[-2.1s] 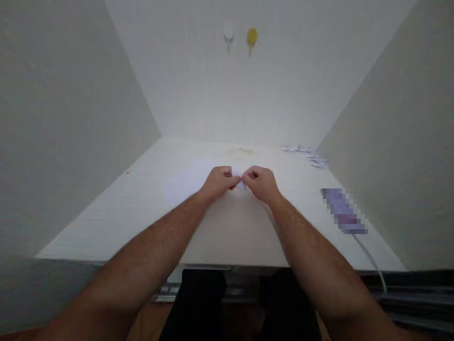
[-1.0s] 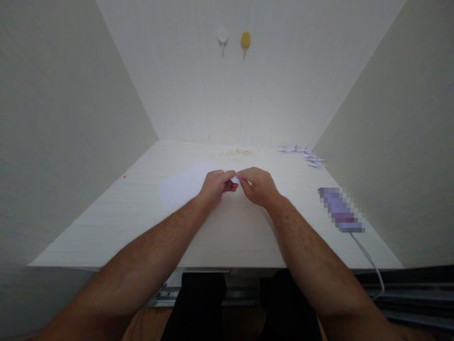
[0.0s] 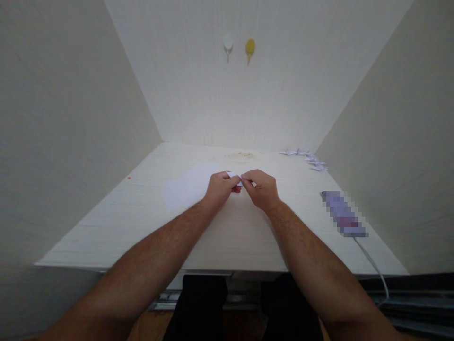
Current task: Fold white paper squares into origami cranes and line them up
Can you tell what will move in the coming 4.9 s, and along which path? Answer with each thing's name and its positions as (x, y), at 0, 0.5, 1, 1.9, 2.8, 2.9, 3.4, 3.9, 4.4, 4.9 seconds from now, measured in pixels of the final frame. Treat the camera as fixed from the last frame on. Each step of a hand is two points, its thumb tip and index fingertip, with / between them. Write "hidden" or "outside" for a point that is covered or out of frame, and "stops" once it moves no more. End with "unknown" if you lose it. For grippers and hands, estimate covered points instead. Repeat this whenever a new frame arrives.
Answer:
right hand: (244, 179)/(240, 182) (245, 181)/(240, 184) (244, 181)/(237, 180) (242, 179)/(244, 183) (244, 178)/(249, 179) (245, 177)/(249, 179) (245, 178)/(247, 178) (245, 179)/(246, 180) (246, 179)/(245, 181) (244, 181)/(239, 183)

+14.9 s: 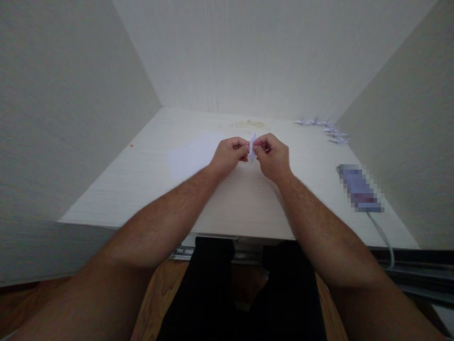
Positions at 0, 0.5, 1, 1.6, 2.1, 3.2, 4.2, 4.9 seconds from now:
left hand: (251, 148)/(250, 148) (251, 148)/(247, 147) (252, 148)/(248, 147) (252, 145)/(248, 144) (251, 145)/(249, 144) (253, 148)/(250, 144) (245, 146)/(243, 141) (247, 150)/(246, 142)

